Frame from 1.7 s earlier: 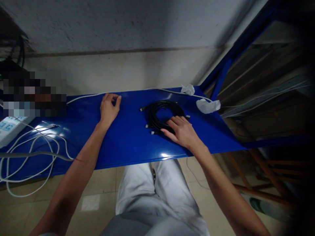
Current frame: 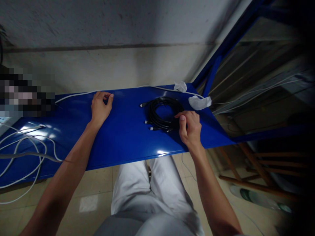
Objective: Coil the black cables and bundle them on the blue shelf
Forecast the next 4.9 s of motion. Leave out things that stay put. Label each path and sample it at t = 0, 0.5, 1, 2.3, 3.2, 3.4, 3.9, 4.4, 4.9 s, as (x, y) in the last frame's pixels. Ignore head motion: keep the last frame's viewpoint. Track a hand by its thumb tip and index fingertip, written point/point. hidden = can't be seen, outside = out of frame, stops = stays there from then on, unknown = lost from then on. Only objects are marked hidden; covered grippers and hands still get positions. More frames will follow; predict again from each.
coiled black cable: (165, 111) (165, 112) (166, 111) (169, 88) (122, 117) (123, 117) (124, 118) (127, 122) (129, 124)
left hand: (112, 95)/(111, 97) (112, 95)/(111, 97) (112, 95)/(112, 97) (114, 96)/(114, 98) (123, 102)/(122, 99) (124, 103)/(123, 100) (124, 104)/(126, 102) (127, 108)/(128, 104) (124, 107)/(127, 105)
right hand: (182, 117)/(175, 118) (182, 117)/(176, 118) (176, 117)/(173, 119) (176, 81)/(173, 88) (117, 129)/(122, 129) (117, 129)/(122, 128) (116, 134)/(121, 126) (128, 108)/(126, 104) (126, 111)/(125, 105)

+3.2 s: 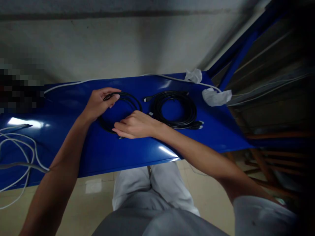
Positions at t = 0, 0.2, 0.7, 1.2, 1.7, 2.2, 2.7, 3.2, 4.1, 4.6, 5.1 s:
coiled black cable: (121, 113) (123, 113) (124, 114) (127, 118) (129, 120) (127, 117) (127, 118) (127, 119) stops
left hand: (122, 96)/(121, 91) (123, 97)/(122, 92) (123, 98)/(125, 95) (127, 103)/(128, 98) (123, 101)/(127, 100) (120, 99)/(124, 100) (144, 144)/(147, 129) (132, 144)/(141, 137) (127, 143)/(128, 144) (120, 143)/(121, 149) (124, 93)/(126, 90)
right hand: (115, 131)/(121, 128) (115, 131)/(122, 128) (114, 137)/(121, 126) (128, 104)/(126, 99) (126, 107)/(125, 100) (125, 103)/(125, 103) (126, 99)/(127, 98) (127, 101)/(126, 100) (130, 100)/(128, 99) (129, 100)/(128, 99) (129, 98)/(126, 100)

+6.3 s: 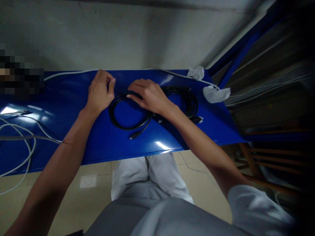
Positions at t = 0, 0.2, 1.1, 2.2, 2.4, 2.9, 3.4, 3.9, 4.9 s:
coiled black cable: (177, 103) (177, 103) (175, 103) (175, 105) (182, 104) (137, 95) (129, 104) (132, 103) (131, 87)
left hand: (118, 78)/(113, 82) (114, 81)/(109, 84) (111, 91)/(112, 95) (123, 92)/(118, 99) (120, 92)/(118, 100) (102, 59)/(124, 68) (132, 87)/(131, 81) (132, 87)/(133, 81) (112, 63)/(119, 78)
right hand: (128, 95)/(128, 92) (147, 101)/(146, 93) (180, 118)/(181, 116) (178, 125)/(186, 125) (186, 119)/(192, 116) (143, 119)/(150, 111) (133, 127)/(138, 117) (133, 131)/(138, 117) (138, 87)/(143, 79)

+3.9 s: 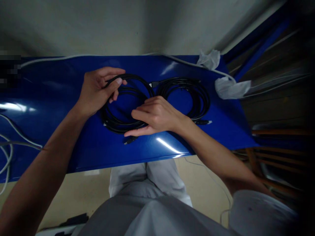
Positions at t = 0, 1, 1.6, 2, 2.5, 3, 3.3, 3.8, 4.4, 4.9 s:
coiled black cable: (127, 100) (122, 81) (118, 71) (118, 80) (122, 101) (127, 104) (127, 105) (125, 105) (124, 108) (124, 108)
left hand: (126, 80)/(127, 72) (96, 46)/(105, 69) (82, 47)/(105, 63) (93, 46)/(108, 59) (117, 84)/(121, 74) (125, 92)/(126, 85) (127, 96)/(127, 88) (123, 91)/(122, 88) stops
right hand: (127, 137)/(134, 118) (132, 81)/(139, 70) (137, 62)/(142, 73) (140, 70)/(146, 75) (134, 86)/(134, 83) (133, 95)/(135, 83) (133, 100)/(135, 87) (134, 91)/(134, 81) (182, 103)/(180, 95) (179, 124)/(179, 113)

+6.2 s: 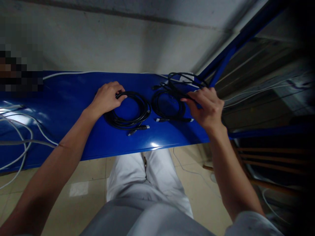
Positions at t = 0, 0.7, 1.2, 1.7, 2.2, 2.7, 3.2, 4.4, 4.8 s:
coiled black cable: (186, 88) (194, 66) (157, 74) (131, 80) (130, 94) (128, 99) stops
left hand: (126, 97)/(125, 94) (128, 94)/(128, 86) (117, 64)/(131, 75) (104, 64)/(115, 73) (108, 72)/(117, 74) (121, 78)/(122, 81) (122, 81)/(124, 81) (123, 75)/(121, 79) unknown
right hand: (181, 101)/(183, 96) (179, 95)/(187, 86) (148, 104)/(146, 96) (129, 106)/(127, 103) (131, 115)/(129, 111) (128, 118)/(128, 114) (130, 107)/(128, 96) (138, 71)/(142, 83) (136, 74)/(140, 85)

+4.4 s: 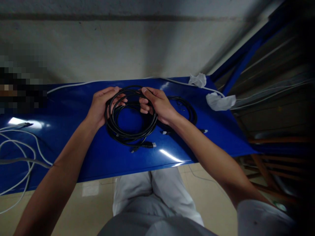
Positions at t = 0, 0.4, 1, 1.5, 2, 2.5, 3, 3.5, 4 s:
right hand: (138, 83)/(143, 95) (136, 87)/(141, 96) (133, 102)/(132, 87) (134, 100)/(133, 88) (134, 100)/(134, 88) (135, 97)/(134, 90) (136, 95)/(134, 93) (138, 91)/(137, 92) (141, 87)/(139, 94)

